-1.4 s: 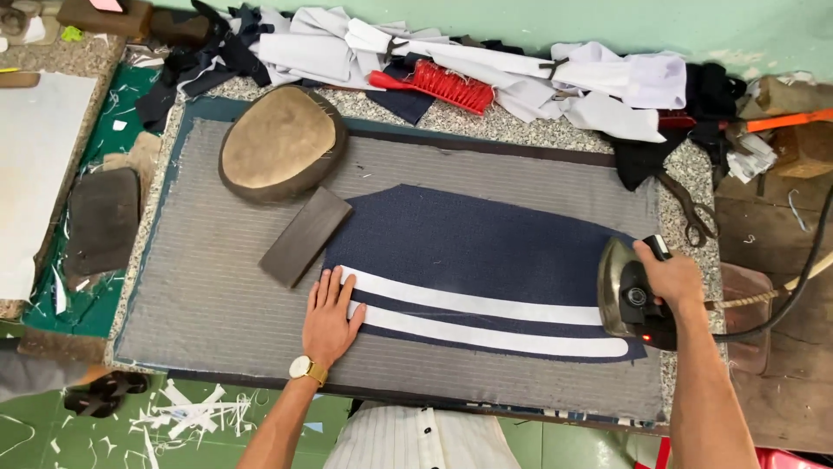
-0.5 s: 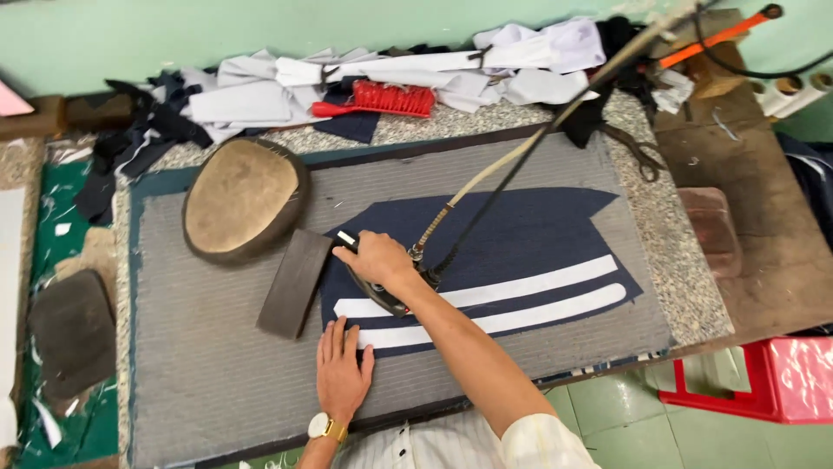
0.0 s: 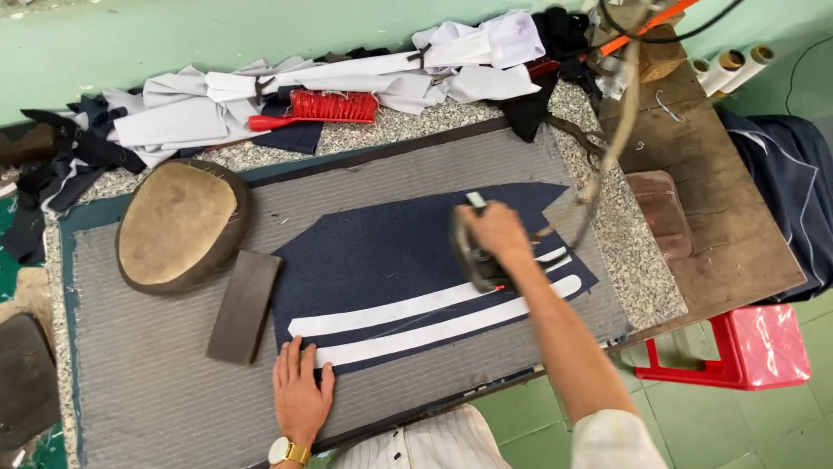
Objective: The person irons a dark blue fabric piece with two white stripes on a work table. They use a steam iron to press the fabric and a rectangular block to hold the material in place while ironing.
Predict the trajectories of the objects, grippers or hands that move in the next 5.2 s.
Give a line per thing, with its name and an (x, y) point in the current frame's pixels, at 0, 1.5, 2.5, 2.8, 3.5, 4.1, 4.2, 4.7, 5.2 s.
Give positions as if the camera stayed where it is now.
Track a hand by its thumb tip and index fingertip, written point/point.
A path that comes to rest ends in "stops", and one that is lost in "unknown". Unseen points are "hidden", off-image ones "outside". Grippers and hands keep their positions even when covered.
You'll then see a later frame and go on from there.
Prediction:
black and silver steam iron: (489, 250) (362, 342) (596, 271) (578, 282) (387, 337) (516, 288) (543, 280) (573, 269) (437, 325)
left hand: (327, 366)/(312, 347) (318, 398)/(312, 376) (321, 394)/(313, 373) (321, 395)/(314, 374) (320, 396)/(313, 374) (338, 354)/(317, 325) (343, 340)/(320, 311) (346, 338)/(320, 311) (339, 339)/(317, 312)
right hand: (463, 209)/(479, 228) (303, 343)/(338, 333) (585, 225)/(605, 244) (560, 243)/(579, 260) (324, 336)/(358, 331) (494, 252)/(524, 253) (527, 255)/(547, 240) (553, 235)/(575, 253) (389, 319)/(410, 312)

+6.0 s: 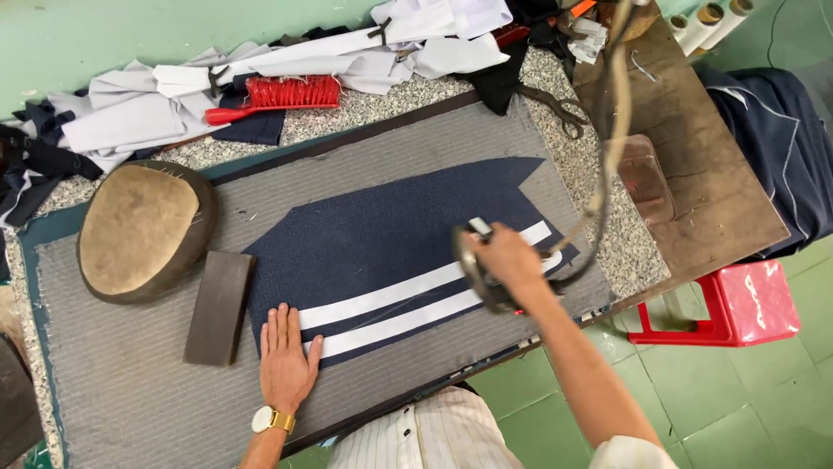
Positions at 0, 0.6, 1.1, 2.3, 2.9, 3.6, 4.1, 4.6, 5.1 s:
black and silver steam iron: (492, 270) (566, 240) (424, 303) (568, 234) (477, 281) (394, 313) (513, 197) (473, 232) (387, 327)
right hand: (462, 233)/(495, 232) (543, 203)/(566, 221) (374, 296)/(397, 280) (554, 191)/(575, 207) (442, 263)/(460, 258) (344, 293)/(370, 297) (494, 148)/(526, 153) (438, 208)/(466, 218) (330, 326)/(367, 314)

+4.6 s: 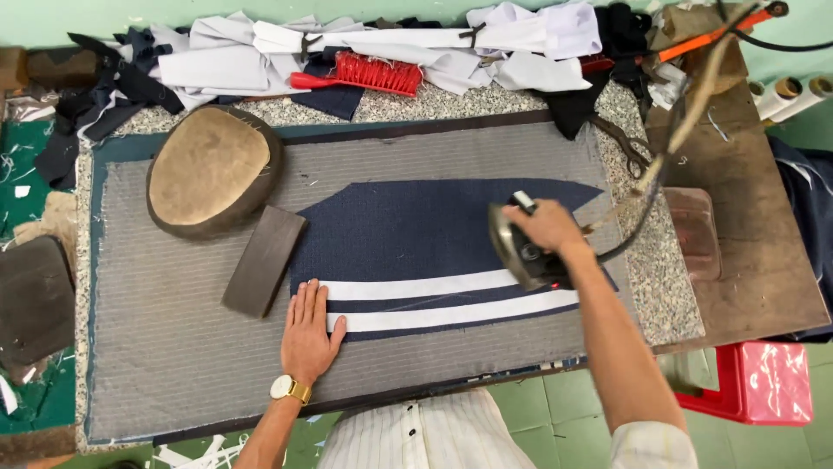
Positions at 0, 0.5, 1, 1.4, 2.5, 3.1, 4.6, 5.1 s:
black and silver steam iron: (527, 246) (426, 318) (539, 287) (607, 259) (428, 313) (567, 271) (372, 316) (319, 317)
left hand: (344, 316)/(325, 288) (342, 312)/(324, 281) (348, 310)/(331, 277) (350, 308)/(332, 276) (347, 308)/(329, 275) (348, 308)/(330, 276) (280, 331)/(271, 316) (233, 361)/(220, 354)
right hand: (499, 215)/(520, 232) (375, 304)/(408, 302) (521, 245)/(554, 256) (606, 212)/(638, 221) (377, 295)/(409, 290) (561, 234)/(594, 236) (322, 298)/(350, 298) (263, 316)/(296, 306)

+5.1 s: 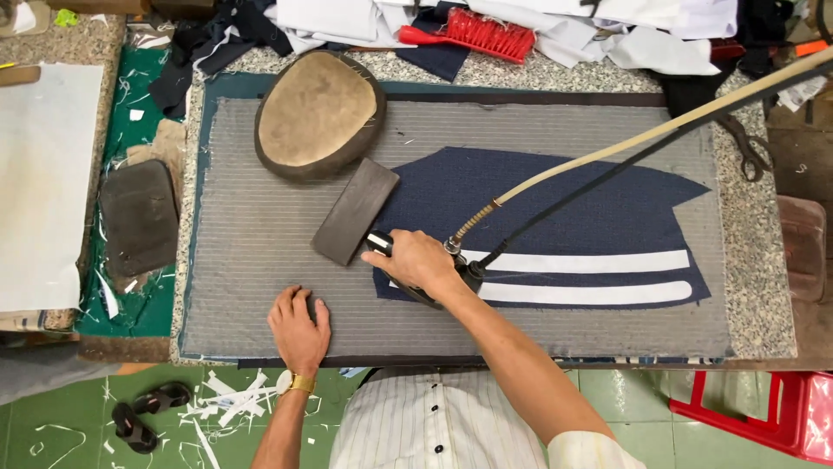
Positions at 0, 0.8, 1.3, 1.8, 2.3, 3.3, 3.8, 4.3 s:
black and silver steam iron: (419, 270) (599, 280) (722, 271) (639, 281) (457, 268) (663, 274) (719, 263) (635, 283)
left hand: (319, 302)/(308, 292) (321, 299)/(310, 290) (322, 299)/(309, 290) (322, 300)/(309, 290) (319, 301)/(307, 291) (442, 268)/(426, 236) stops
right hand: (370, 259)/(395, 256) (564, 242)/(584, 273) (722, 223)/(739, 256) (614, 250)/(625, 266) (403, 252)/(430, 257) (656, 229)/(683, 241) (726, 214)/(739, 241) (608, 242)/(620, 268)

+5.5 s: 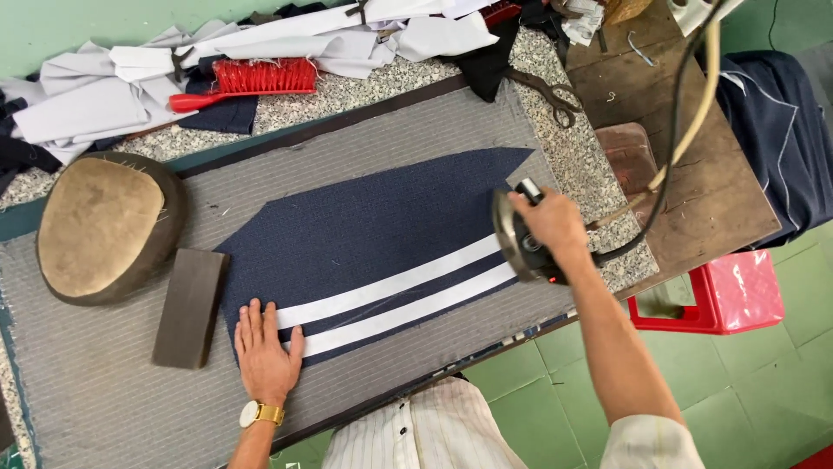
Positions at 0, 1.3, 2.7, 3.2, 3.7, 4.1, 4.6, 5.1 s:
black and silver steam iron: (527, 236) (399, 310) (495, 259) (312, 273) (372, 245) (522, 192) (431, 235) (268, 265)
left hand: (297, 330)/(270, 304) (293, 329)/(267, 305) (301, 326)/(271, 304) (294, 327)/(263, 304) (295, 327)/(264, 305) (296, 326)/(265, 304) (298, 326)/(266, 306) (286, 338)/(258, 322)
right hand: (512, 198)/(534, 209) (340, 301)/(376, 291) (460, 238)/(491, 242) (245, 267)/(288, 260) (323, 219)/(355, 232) (508, 148)/(531, 175) (390, 219)/(422, 218) (195, 260)/(243, 255)

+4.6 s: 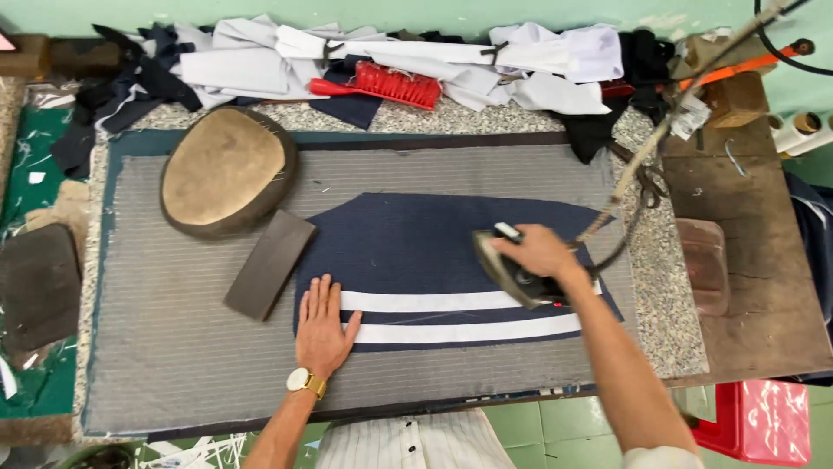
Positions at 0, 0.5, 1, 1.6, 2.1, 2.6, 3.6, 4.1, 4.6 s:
black and silver steam iron: (519, 268) (362, 249) (446, 288) (602, 304) (525, 321) (439, 335) (583, 311) (545, 306) (376, 294)
dark rectangular block: (269, 264) (269, 264) (269, 264) (269, 264) (269, 264) (275, 261) (447, 152) stops
left hand: (360, 313)/(338, 286) (348, 321)/(327, 298) (347, 327)/(328, 302) (350, 327)/(331, 301) (335, 321)/(315, 299) (284, 301)/(246, 272) (437, 198)/(433, 183) (255, 306)/(233, 289) (323, 312)/(308, 285)
right hand: (488, 242)/(512, 250) (306, 225)/(341, 234) (410, 253)/(436, 274) (602, 260)/(610, 279) (496, 291)/(519, 310) (394, 315)/(421, 324) (570, 268)/(589, 291) (528, 264)/(546, 281) (324, 270)/(358, 266)

